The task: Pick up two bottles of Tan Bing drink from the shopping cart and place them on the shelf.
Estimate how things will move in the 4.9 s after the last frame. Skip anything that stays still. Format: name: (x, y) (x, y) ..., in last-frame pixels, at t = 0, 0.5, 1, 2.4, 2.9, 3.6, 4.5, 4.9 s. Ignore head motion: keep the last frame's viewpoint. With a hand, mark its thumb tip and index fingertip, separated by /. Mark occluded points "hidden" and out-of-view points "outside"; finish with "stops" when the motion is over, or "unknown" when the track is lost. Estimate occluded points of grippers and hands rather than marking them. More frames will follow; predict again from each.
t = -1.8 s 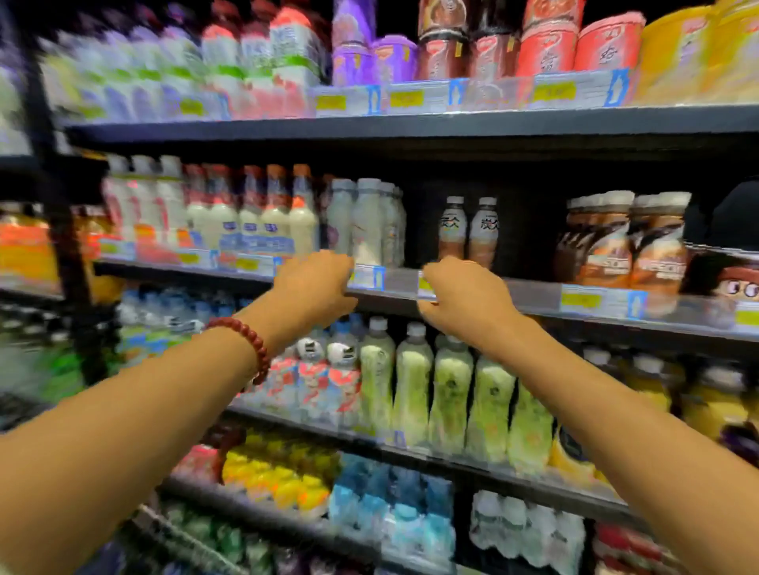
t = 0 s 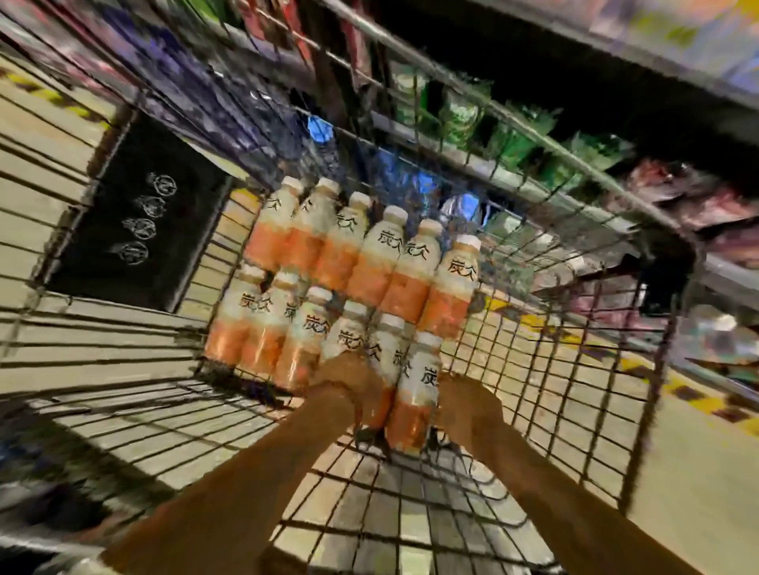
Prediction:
white and orange Tan Bing bottle: hidden (390, 362) (402, 375) hidden hidden hidden hidden hidden
white and orange Tan Bing bottle: (415, 394) (422, 386) (462, 391) hidden hidden hidden hidden hidden
right hand: (425, 405)/(427, 406) (392, 382)/(421, 367) (439, 389)/(473, 378) unknown

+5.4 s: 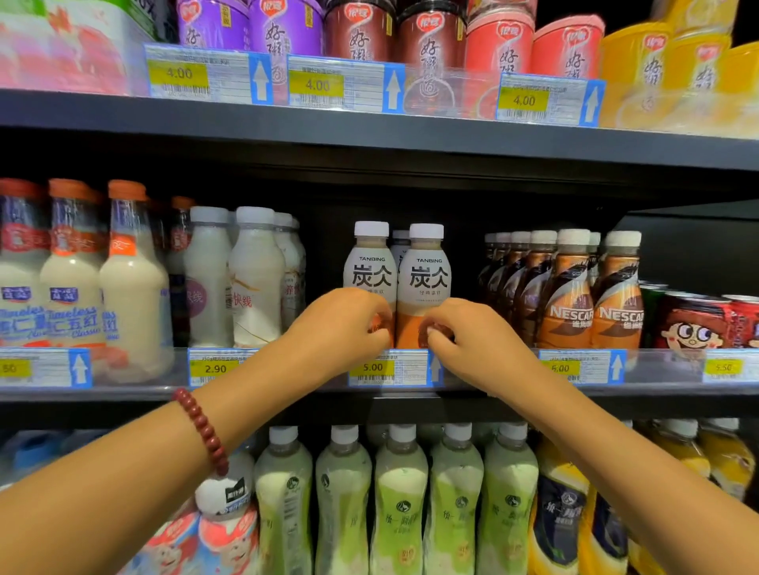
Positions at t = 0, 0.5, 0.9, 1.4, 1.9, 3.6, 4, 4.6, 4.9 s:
white and orange Tan Bing bottle: (370, 285) (370, 281) (365, 277) (352, 280) stops
white and orange Tan Bing bottle: (423, 287) (414, 284) (402, 279) stops
left hand: (387, 322)/(393, 322) (385, 322)/(379, 316) (376, 331)/(368, 310) (326, 315)/(323, 296) (44, 567)/(57, 514) unknown
right hand: (427, 323)/(423, 330) (404, 323)/(405, 320) (399, 338)/(402, 322) (363, 315)/(379, 320) (164, 569)/(206, 533) unknown

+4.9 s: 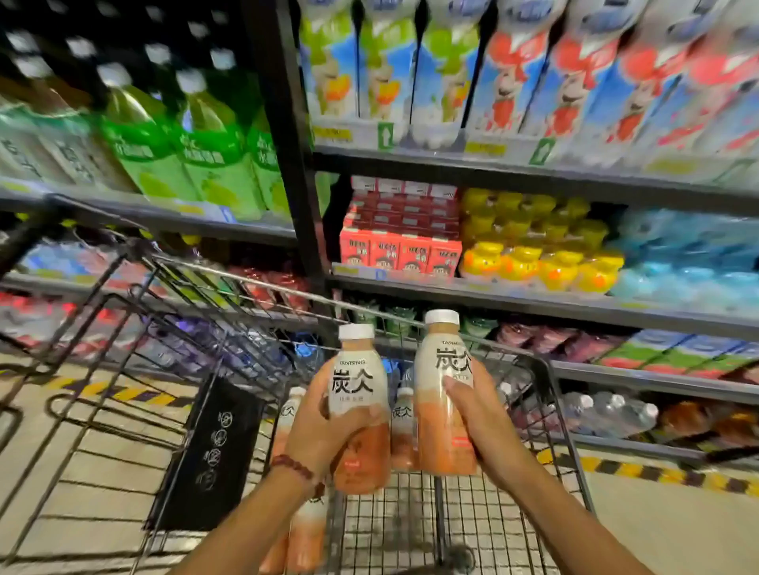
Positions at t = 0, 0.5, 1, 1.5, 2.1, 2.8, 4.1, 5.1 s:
white and orange Tan Bing bottle: (359, 409) (547, 330) hidden hidden hidden outside outside outside
white and orange Tan Bing bottle: (445, 394) outside hidden hidden hidden outside outside outside
left hand: (373, 420)/(356, 366) (622, 368)/(512, 266) unknown
right hand: (441, 381)/(441, 360) outside/(734, 281) unknown

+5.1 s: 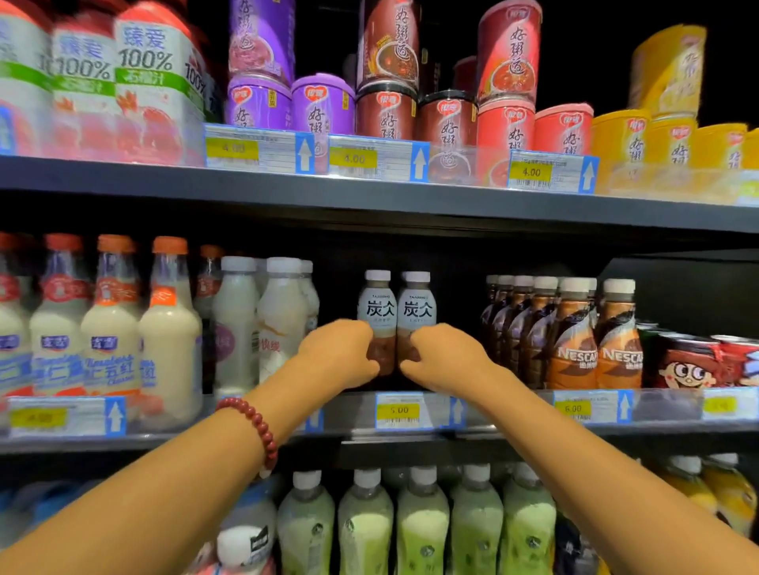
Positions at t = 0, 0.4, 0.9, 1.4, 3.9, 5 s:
left hand: (376, 358)/(363, 350) (318, 371)/(310, 356) outside outside unknown
right hand: (400, 358)/(419, 363) (363, 383)/(382, 398) outside outside unknown

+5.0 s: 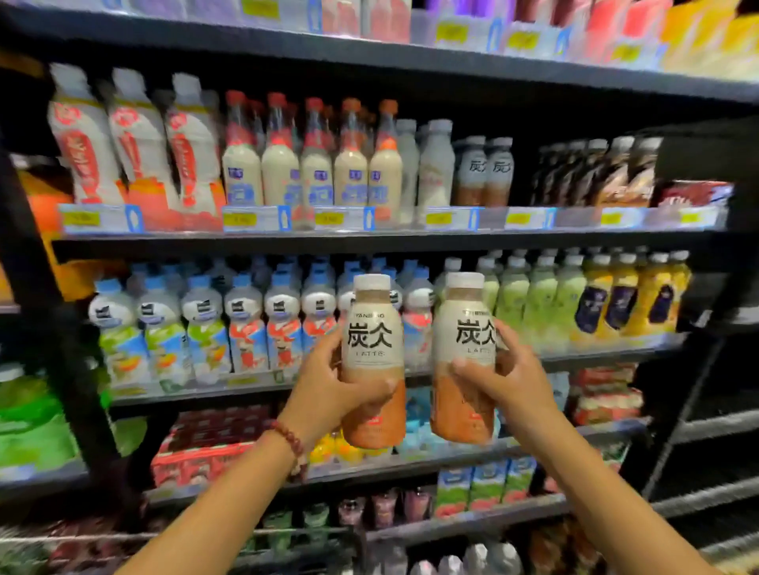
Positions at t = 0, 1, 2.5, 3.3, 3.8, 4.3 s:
white and orange Tan Bing bottle: (372, 360) (548, 175) (493, 182) (484, 180) stops
white and orange Tan Bing bottle: (464, 358) (609, 181) (519, 184) (519, 179) stops
left hand: (399, 396)/(373, 340) (558, 204)/(549, 154) (505, 199)/(473, 180) (493, 204)/(483, 208) (488, 199)/(477, 193) (444, 300)/(427, 292)
right hand: (444, 371)/(465, 321) (604, 188)/(632, 156) (529, 187)/(541, 166) (508, 196)/(530, 212) (511, 197)/(533, 204) (475, 292)/(479, 286)

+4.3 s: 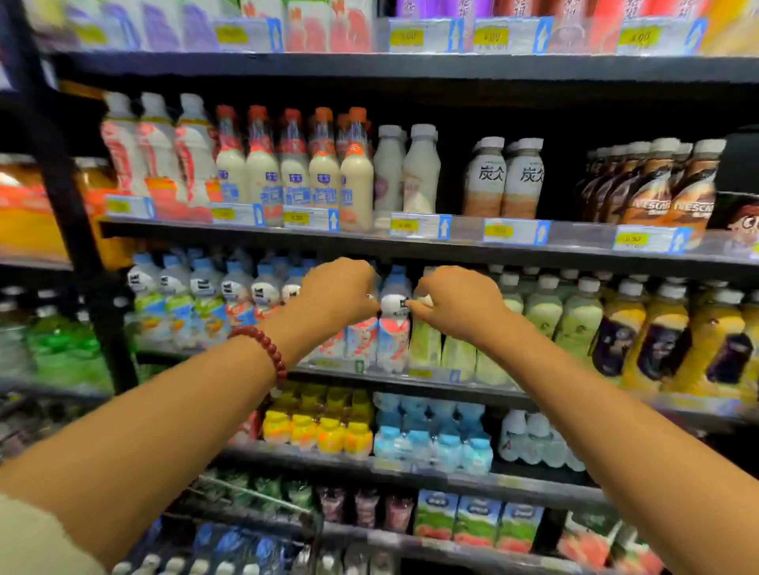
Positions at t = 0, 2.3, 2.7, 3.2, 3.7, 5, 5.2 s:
white and orange Tan Bing bottle: hidden outside (199, 558) (188, 428) (304, 323) (499, 141) (494, 149)
white and orange Tan Bing bottle: hidden outside (235, 559) (239, 436) (368, 339) (580, 141) (564, 145)
left hand: (370, 300)/(363, 291) outside outside/(200, 554) (181, 462)/(195, 419) (316, 365)/(298, 304) (513, 184)/(491, 131) (508, 186)/(487, 140)
right hand: (403, 296)/(421, 292) outside (217, 574)/(242, 549) (213, 450)/(251, 419) (344, 354)/(371, 319) (550, 161)/(599, 130) (538, 165)/(580, 133)

